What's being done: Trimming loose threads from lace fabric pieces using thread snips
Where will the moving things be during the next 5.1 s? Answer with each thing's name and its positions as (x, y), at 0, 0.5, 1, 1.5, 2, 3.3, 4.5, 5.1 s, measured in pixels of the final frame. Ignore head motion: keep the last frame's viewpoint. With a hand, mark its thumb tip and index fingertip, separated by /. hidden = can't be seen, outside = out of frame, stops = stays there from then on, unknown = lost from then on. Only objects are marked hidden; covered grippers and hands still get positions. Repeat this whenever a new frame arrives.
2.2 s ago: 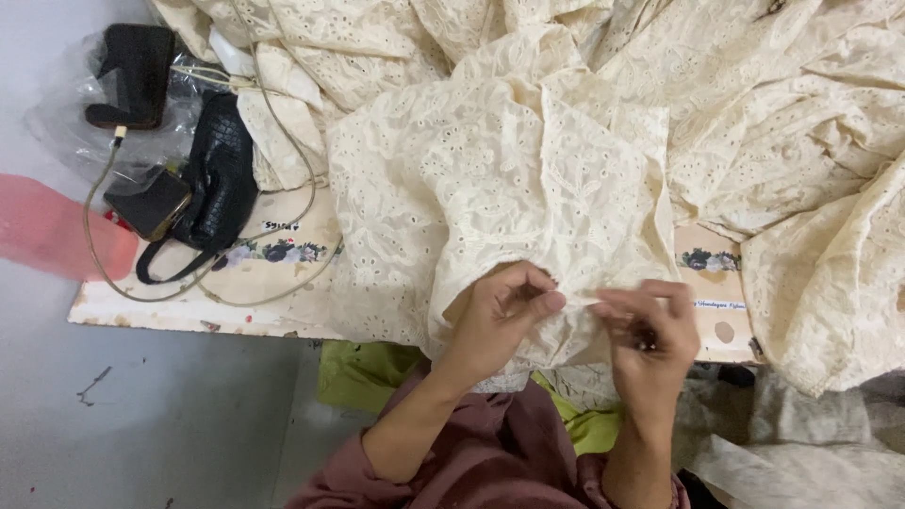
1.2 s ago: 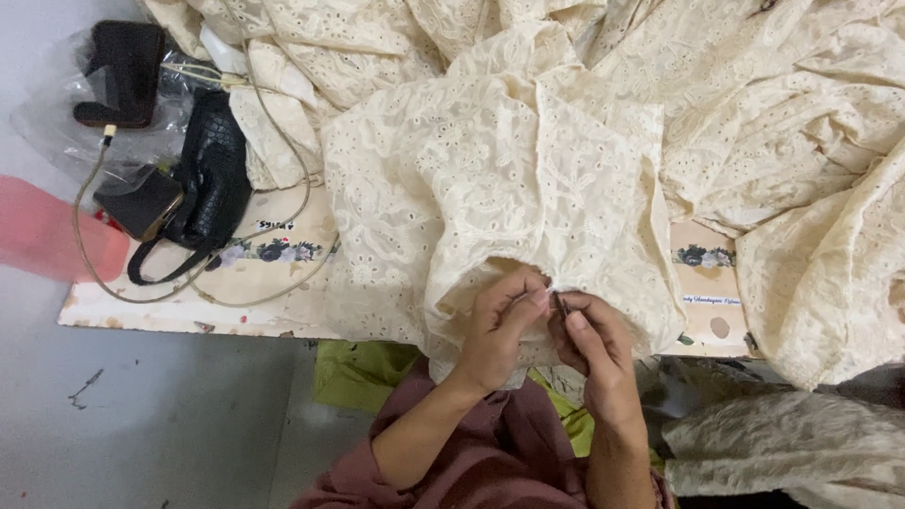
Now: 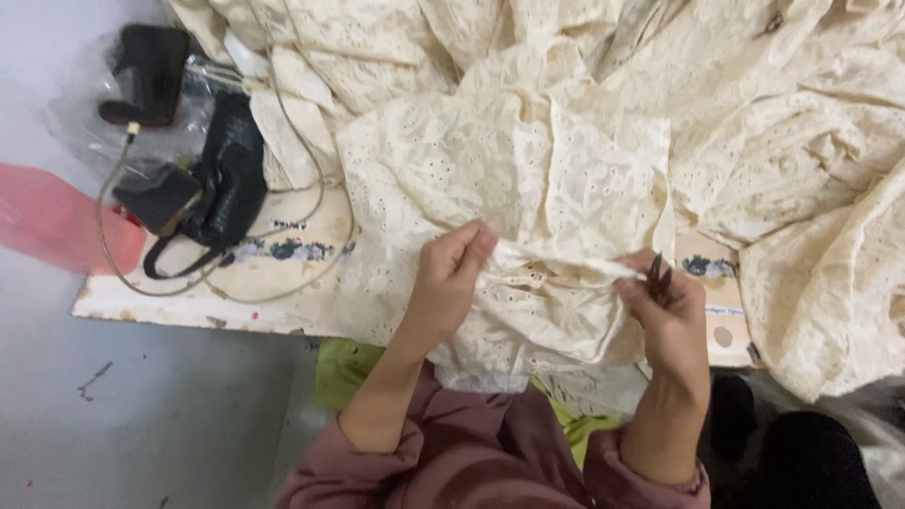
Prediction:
dark thread snips: (659, 283) (710, 268) (728, 349) (710, 363) (728, 363) (768, 289) (628, 324) (654, 278)
cream eyelet lace garment: (512, 233) (518, 228) (518, 239) (526, 237) (526, 236) (557, 256) (544, 268) (550, 271)
left hand: (488, 235)/(487, 274) (513, 309)/(509, 298) (544, 300)/(528, 304) (505, 289)/(490, 264) (482, 266)/(447, 217) (482, 259)/(481, 244) (513, 264)/(522, 279) (555, 304)/(556, 301)
right hand: (615, 285)/(615, 272) (684, 265)/(664, 265) (663, 311)/(685, 271) (709, 351)/(679, 326) (747, 320)/(727, 330) (725, 249)/(736, 250) (592, 306)/(583, 306) (580, 266)/(582, 271)

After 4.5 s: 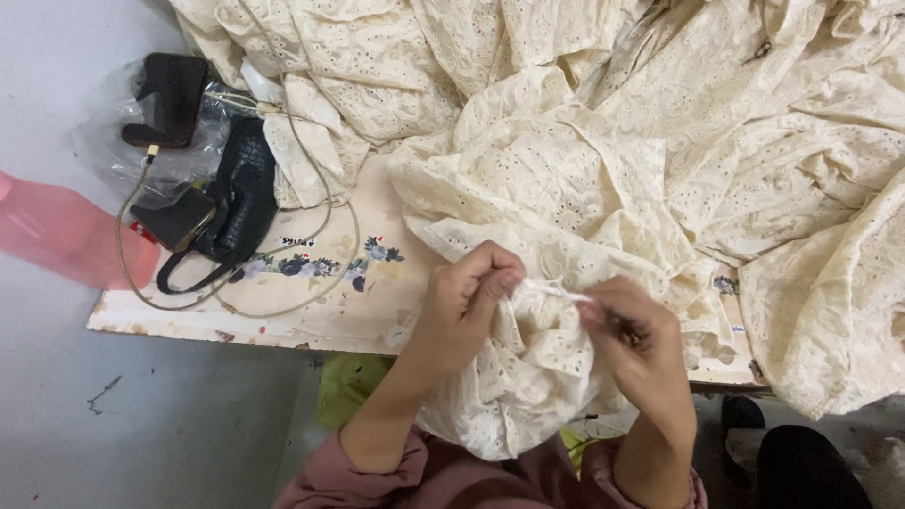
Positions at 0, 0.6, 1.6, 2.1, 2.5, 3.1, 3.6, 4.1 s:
dark thread snips: (628, 331) (650, 284) (626, 331) (661, 364) (661, 357) (662, 346) (660, 373) (671, 315)
cream eyelet lace garment: (544, 276) (549, 278) (543, 275) (543, 273) (542, 273) (535, 277) (536, 272) (508, 271)
left hand: (514, 271)/(523, 286) (555, 310)/(555, 307) (535, 297)/(525, 234) (451, 286)/(465, 294) (481, 275)/(469, 238) (533, 347)/(523, 321) (478, 303)/(439, 305) (509, 286)/(515, 261)
right hand: (592, 313)/(583, 313) (579, 274)/(581, 278) (569, 308)/(572, 299) (637, 304)/(631, 328) (579, 380)/(575, 364) (618, 319)/(618, 329) (599, 368)/(643, 293) (626, 281)/(636, 282)

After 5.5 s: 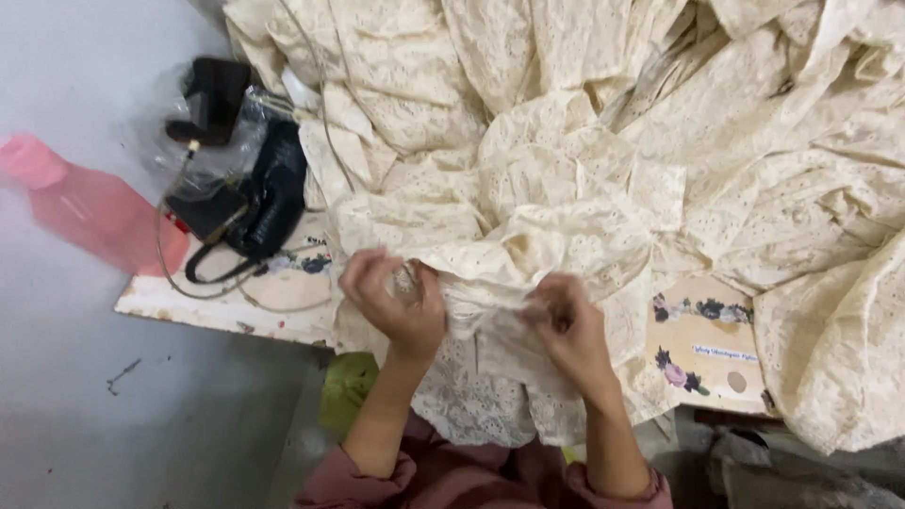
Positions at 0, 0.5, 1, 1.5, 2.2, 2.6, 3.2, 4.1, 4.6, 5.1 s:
dark thread snips: (560, 320) (643, 266) (619, 342) (642, 363) (720, 303) (719, 334) (618, 273) (723, 288) (749, 277) (823, 359)
cream eyelet lace garment: (502, 294) (497, 283) (499, 286) (492, 298) (510, 286) (497, 321) (478, 308) (493, 301) (499, 309) (510, 326)
left hand: (418, 265)/(406, 266) (529, 319)/(506, 316) (527, 311)/(527, 286) (382, 229)/(392, 267) (450, 322)/(413, 313) (364, 241)/(363, 274) (451, 276)/(458, 279) (394, 399)/(390, 370) (540, 358)/(550, 328) (569, 318)/(550, 307)
right hand: (524, 312)/(540, 289) (582, 252)/(594, 247) (560, 328)/(566, 315) (594, 368)/(600, 365) (728, 272)/(708, 244) (675, 325)/(658, 316) (601, 259)/(589, 230) (743, 285)/(721, 238) (686, 260)/(685, 251) (722, 352)/(748, 356)

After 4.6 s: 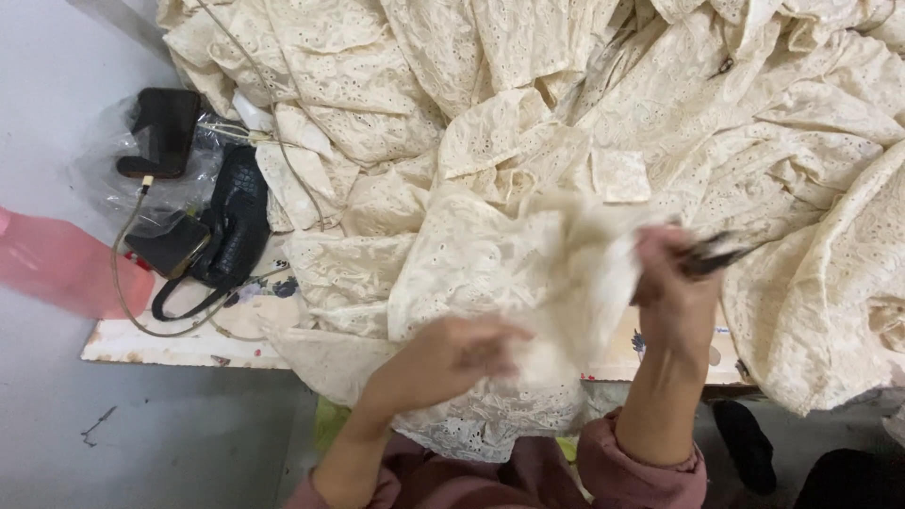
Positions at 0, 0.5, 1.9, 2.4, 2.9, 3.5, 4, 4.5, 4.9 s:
dark thread snips: (707, 257) (780, 331) (791, 323) (725, 282) (674, 298) (758, 272) (662, 301) (758, 296) (642, 331)
cream eyelet lace garment: (474, 314) (482, 331) (480, 333) (478, 340) (474, 329) (484, 320) (476, 330) (478, 322) (475, 317)
left hand: (513, 359)/(524, 328) (535, 318)/(519, 308) (485, 334)/(467, 335) (429, 316)/(446, 352) (499, 304)/(492, 323) (440, 270)/(436, 281) (506, 310)/(497, 314) (411, 299)/(419, 326) (480, 306)/(496, 291)
right hand: (647, 247)/(646, 238) (688, 334)/(711, 335) (745, 288)/(749, 294) (734, 250)/(718, 233) (627, 293)/(618, 298) (713, 223)/(704, 226) (612, 283)/(603, 293) (725, 261)/(717, 273) (618, 293)/(635, 265)

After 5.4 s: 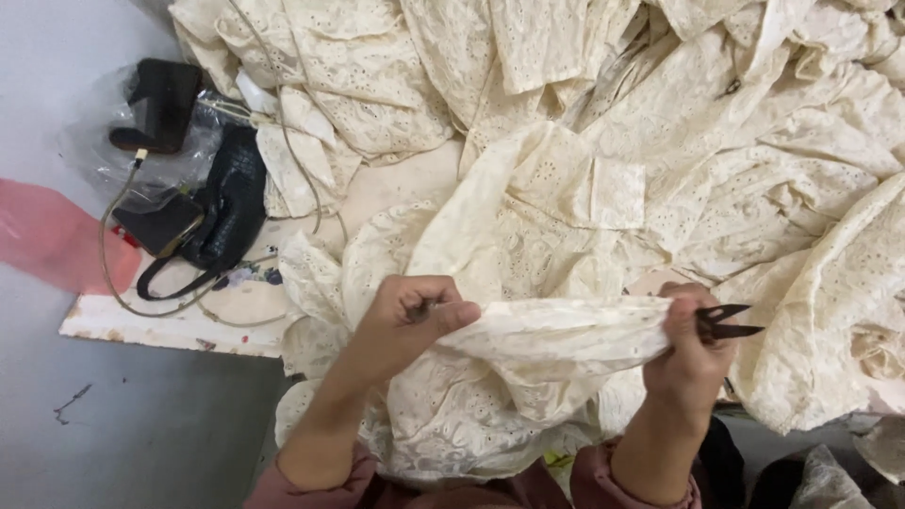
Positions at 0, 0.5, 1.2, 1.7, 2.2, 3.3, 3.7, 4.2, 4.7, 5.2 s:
dark thread snips: (720, 322) (856, 325) (638, 332) (727, 341) (657, 339) (585, 356) (699, 320) (772, 310) (763, 299) (601, 310)
cream eyelet lace garment: (474, 332) (491, 343) (484, 349) (489, 363) (472, 381) (470, 365) (470, 373) (488, 369) (484, 368) (483, 374)
left hand: (477, 314)/(453, 338) (392, 329)/(371, 350) (515, 350)/(494, 335) (490, 337)/(482, 301) (568, 377)/(571, 351) (540, 347)/(488, 366) (499, 319)/(471, 315) (457, 295)/(455, 293) (437, 289)/(437, 293) (504, 325)/(498, 313)
right hand: (686, 307)/(672, 317) (835, 282)/(820, 297) (591, 319)/(579, 331) (675, 318)/(657, 328) (605, 325)/(594, 337) (537, 341)/(556, 308) (648, 291)/(642, 297) (723, 268)/(723, 276) (719, 259)/(721, 264) (541, 311)/(538, 290)

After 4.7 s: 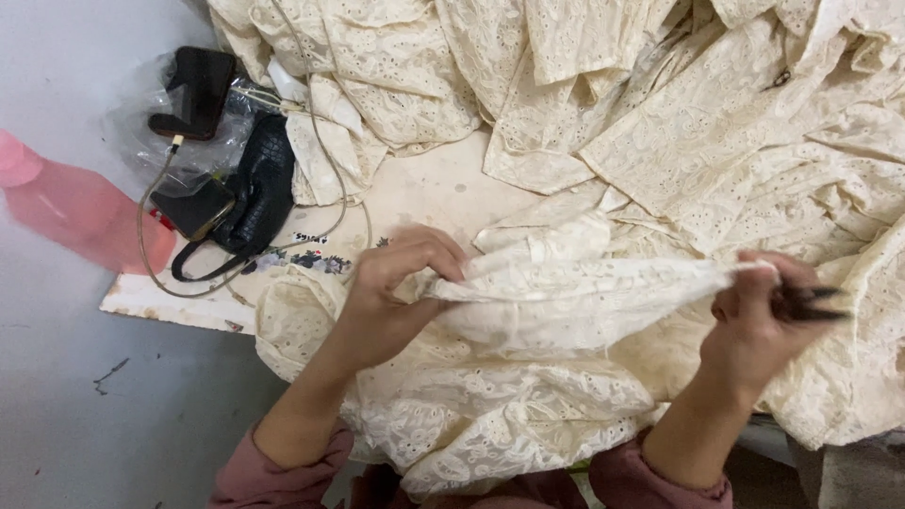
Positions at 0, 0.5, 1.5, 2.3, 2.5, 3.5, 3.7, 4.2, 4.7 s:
dark thread snips: (803, 304) (626, 308) (766, 313) (636, 324) (634, 404) (587, 320) (581, 320) (589, 325) (601, 337)
cream eyelet lace garment: (502, 361) (501, 366) (484, 366) (509, 365) (516, 358) stops
left hand: (457, 279)/(458, 283) (525, 319)/(518, 306) (474, 284)/(471, 284) (535, 325)/(524, 338) (562, 344)/(545, 351) (550, 319)/(548, 327) stops
right hand: (756, 259)/(758, 266) (563, 306)/(561, 285) (725, 278)/(723, 278) (608, 307)/(600, 303) (578, 362)/(613, 340) (580, 321)/(603, 312) (578, 322)/(598, 313) (580, 325)/(603, 316) (589, 337)/(611, 328)

